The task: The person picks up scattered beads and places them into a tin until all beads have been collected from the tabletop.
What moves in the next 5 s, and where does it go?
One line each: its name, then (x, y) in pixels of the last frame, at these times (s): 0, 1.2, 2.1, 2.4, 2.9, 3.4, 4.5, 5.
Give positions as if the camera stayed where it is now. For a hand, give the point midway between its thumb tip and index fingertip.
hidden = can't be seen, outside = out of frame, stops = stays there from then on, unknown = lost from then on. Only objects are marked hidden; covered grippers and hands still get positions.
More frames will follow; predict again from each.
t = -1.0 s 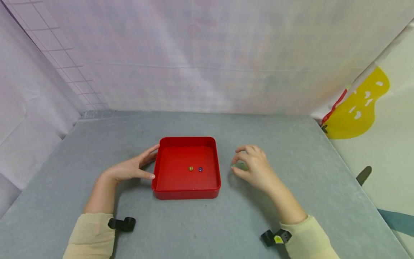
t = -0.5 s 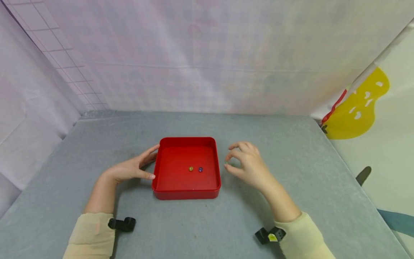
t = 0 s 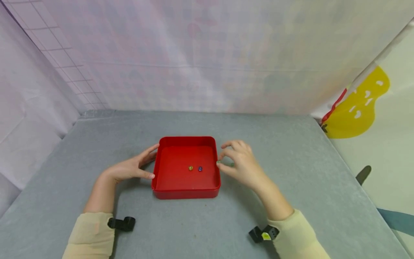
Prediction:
green glass bead: (218, 162) (201, 166) (192, 170) (192, 171) (201, 176) stops
right hand: (225, 162) (208, 166) (200, 171) (200, 170) (200, 171) (202, 171) (215, 168) (223, 164)

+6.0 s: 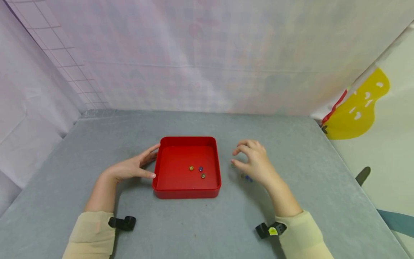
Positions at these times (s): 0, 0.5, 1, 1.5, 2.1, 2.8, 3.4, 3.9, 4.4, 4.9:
right hand: (238, 158) (239, 160) (238, 162) (238, 164) (238, 165) (238, 167) (238, 166) (237, 164) stops

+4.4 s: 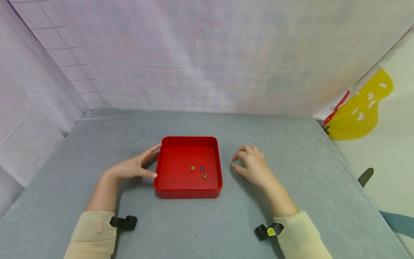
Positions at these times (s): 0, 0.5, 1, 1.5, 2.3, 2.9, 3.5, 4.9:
green glass bead: (233, 163) (232, 161) (231, 160) (226, 161) (212, 166) (203, 170) (198, 171) (198, 172)
right hand: (238, 163) (238, 161) (237, 161) (231, 162) (218, 167) (209, 169) stops

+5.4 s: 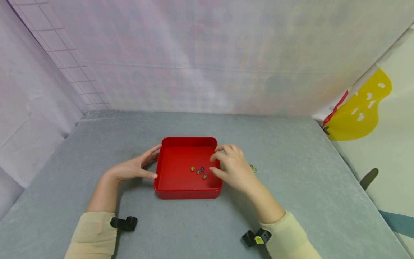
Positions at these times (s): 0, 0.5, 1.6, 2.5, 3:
right hand: (217, 165) (225, 161) (239, 162) (248, 168) (248, 170)

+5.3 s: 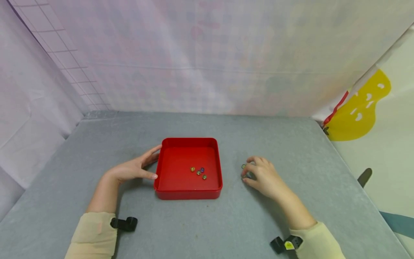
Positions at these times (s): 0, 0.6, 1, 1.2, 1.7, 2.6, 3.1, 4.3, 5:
reddish glass bead: (243, 176) (242, 175) (242, 174) (242, 173) (241, 169) (228, 162) (216, 164) (198, 172) (196, 175)
right hand: (248, 177) (247, 175) (247, 174) (246, 172) (245, 170) (233, 163) (222, 165) (204, 172) (202, 175)

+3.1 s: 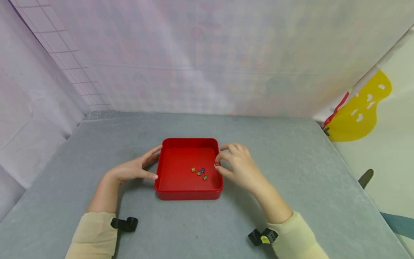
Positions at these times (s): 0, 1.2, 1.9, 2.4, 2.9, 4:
reddish glass bead: (216, 164) (198, 172) (196, 175) stops
right hand: (222, 165) (204, 172) (202, 175) (202, 176) (202, 175) (216, 168)

